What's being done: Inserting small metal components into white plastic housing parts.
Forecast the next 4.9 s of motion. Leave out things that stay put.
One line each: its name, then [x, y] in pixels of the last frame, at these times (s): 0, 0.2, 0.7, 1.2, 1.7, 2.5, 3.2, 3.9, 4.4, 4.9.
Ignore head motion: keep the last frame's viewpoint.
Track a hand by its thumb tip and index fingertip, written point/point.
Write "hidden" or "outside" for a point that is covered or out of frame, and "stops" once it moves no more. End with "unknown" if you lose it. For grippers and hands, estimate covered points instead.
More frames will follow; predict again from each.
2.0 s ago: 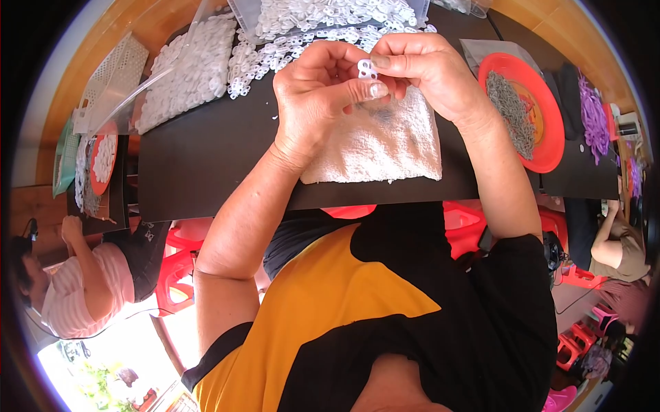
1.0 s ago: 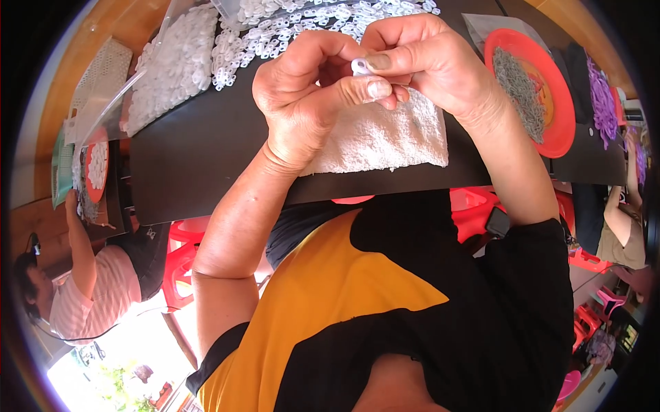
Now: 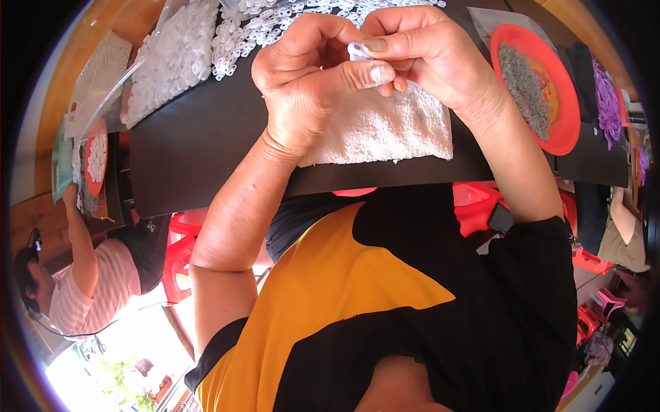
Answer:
small white plastic housing: [359, 50] [356, 41] [352, 25] hidden hidden hidden hidden [357, 53] stops
left hand: [387, 66]/[362, 43] [382, 57]/[361, 31] [341, 28]/[345, 32] [333, 32]/[335, 39] [325, 31]/[323, 36] [333, 22]/[341, 27] [332, 24]/[338, 29] [348, 27]/[349, 35] [350, 36]/[349, 42] [345, 37]/[347, 41]
right hand: [371, 47]/[369, 53] [369, 30]/[362, 45] [367, 23]/[361, 28] outside outside/[464, 408] [357, 20]/[354, 25] [363, 39]/[364, 35] [372, 27]/[364, 21] [370, 36]/[359, 31] [355, 28]/[357, 30]

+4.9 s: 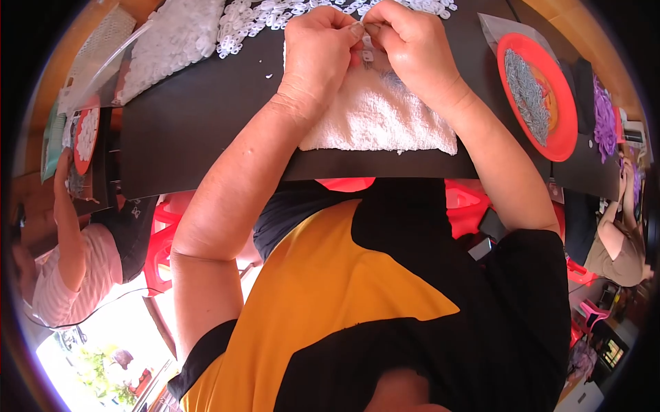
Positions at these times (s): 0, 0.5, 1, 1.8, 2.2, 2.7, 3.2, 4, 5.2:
small white plastic housing: [368, 43] [368, 43] [373, 19] [365, 13] [378, 5] [371, 11] [375, 12] [381, 25] [385, 7]
left hand: [358, 27]/[359, 31] [345, 15]/[346, 21] [347, 13]/[349, 19] [357, 18]/[358, 20] [375, 19]/[365, 5] [363, 22]/outside [379, 26]/[369, 3] [397, 42]/[383, 14] [374, 28]/[367, 7]
right hand: [371, 19]/[371, 20] [384, 25]/[378, 20] [379, 21]/[381, 20] [379, 9]/[371, 7] outside [390, 4]/[377, 1] [392, 2]/[379, 4] [393, 13]/[388, 34] [393, 4]/[383, 7]

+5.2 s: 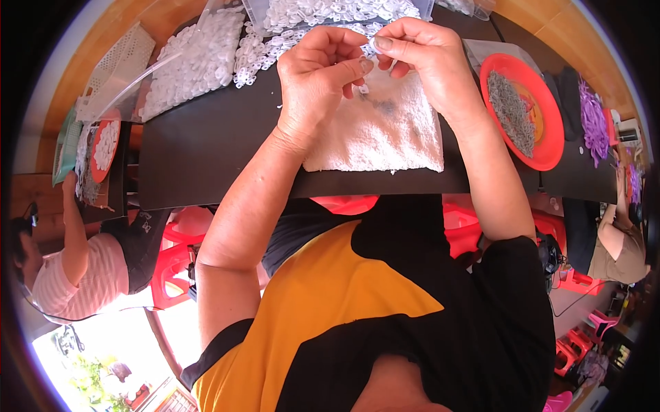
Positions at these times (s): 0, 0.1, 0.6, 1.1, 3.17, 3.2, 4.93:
right hand: [383, 40]/[376, 43] [383, 43]/[375, 45] [384, 43]/[377, 49] [379, 42]/[370, 48] [387, 50]/[380, 57] [386, 51]/[379, 56] [378, 46]/[370, 52]

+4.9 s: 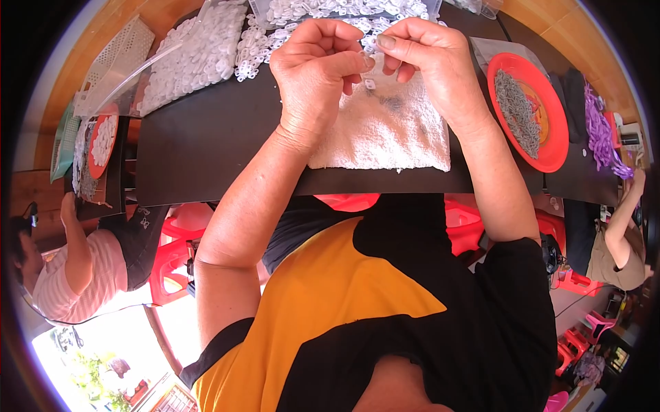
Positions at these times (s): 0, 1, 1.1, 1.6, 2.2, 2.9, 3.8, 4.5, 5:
small white plastic housing: [378, 43] [376, 42] [376, 42] [376, 45] [371, 51] [385, 57] [383, 59] [387, 63] [387, 66]
right hand: [386, 41]/[377, 46] [384, 41]/[377, 49] [383, 41]/[377, 47] [384, 43]/[379, 52] [383, 47]/[380, 55] [397, 45]/[392, 60] [394, 51]/[395, 68] [400, 52]/[393, 68] [399, 55]/[394, 70]

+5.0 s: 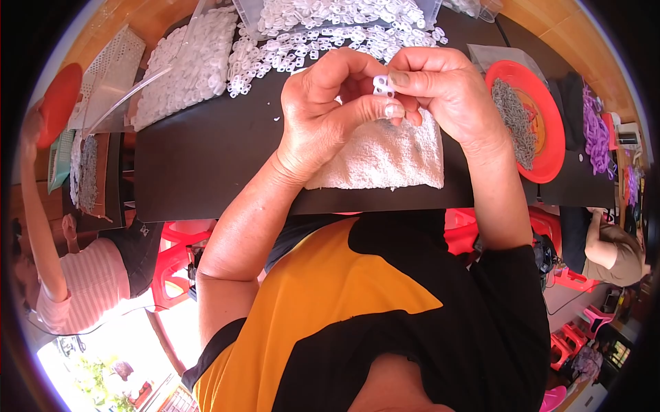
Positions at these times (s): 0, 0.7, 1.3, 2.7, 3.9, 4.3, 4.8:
small white plastic housing: [383, 85] [380, 90] [373, 90] [375, 74] [376, 58] [372, 65] [369, 79]
left hand: [390, 106]/[384, 72] [397, 110]/[382, 83] [392, 105]/[380, 87] [383, 89]/[373, 63] [368, 74]/[364, 60] [382, 83]/[370, 56] [384, 91]/[369, 76]
right hand: [395, 75]/[389, 89] [391, 80]/[387, 95] [385, 77]/[375, 92] [384, 64]/[381, 80] [391, 57]/[385, 65] [387, 60]/[380, 68] [381, 70]/[375, 83]

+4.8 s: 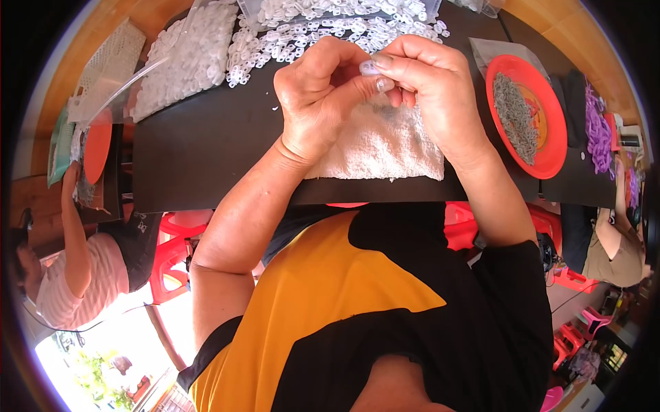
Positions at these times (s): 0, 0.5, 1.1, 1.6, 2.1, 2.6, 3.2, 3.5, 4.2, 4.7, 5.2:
small white plastic housing: [370, 68] [376, 59] [384, 67] [380, 60] [383, 61] [384, 58] [375, 67] [380, 55] [370, 50] [360, 62] [362, 57]
left hand: [386, 81]/[370, 66] [388, 79]/[371, 50] [389, 83]/[377, 61] [384, 82]/[370, 49] [383, 79]/[376, 57] [384, 77]/[377, 53] [386, 82]/[367, 64] [384, 73]/[370, 53] [362, 60]/[364, 64] [347, 68]/[353, 69] [365, 69]/[362, 50]
right hand: [382, 59]/[376, 73] [389, 51]/[383, 61] [400, 56]/[393, 69] [393, 52]/[385, 61] [399, 54]/[392, 65] [399, 49]/[390, 59] [388, 59]/[381, 67] [394, 52]/[389, 59] [384, 49]/[381, 56] [373, 65]/[373, 72] [374, 56]/[370, 65]

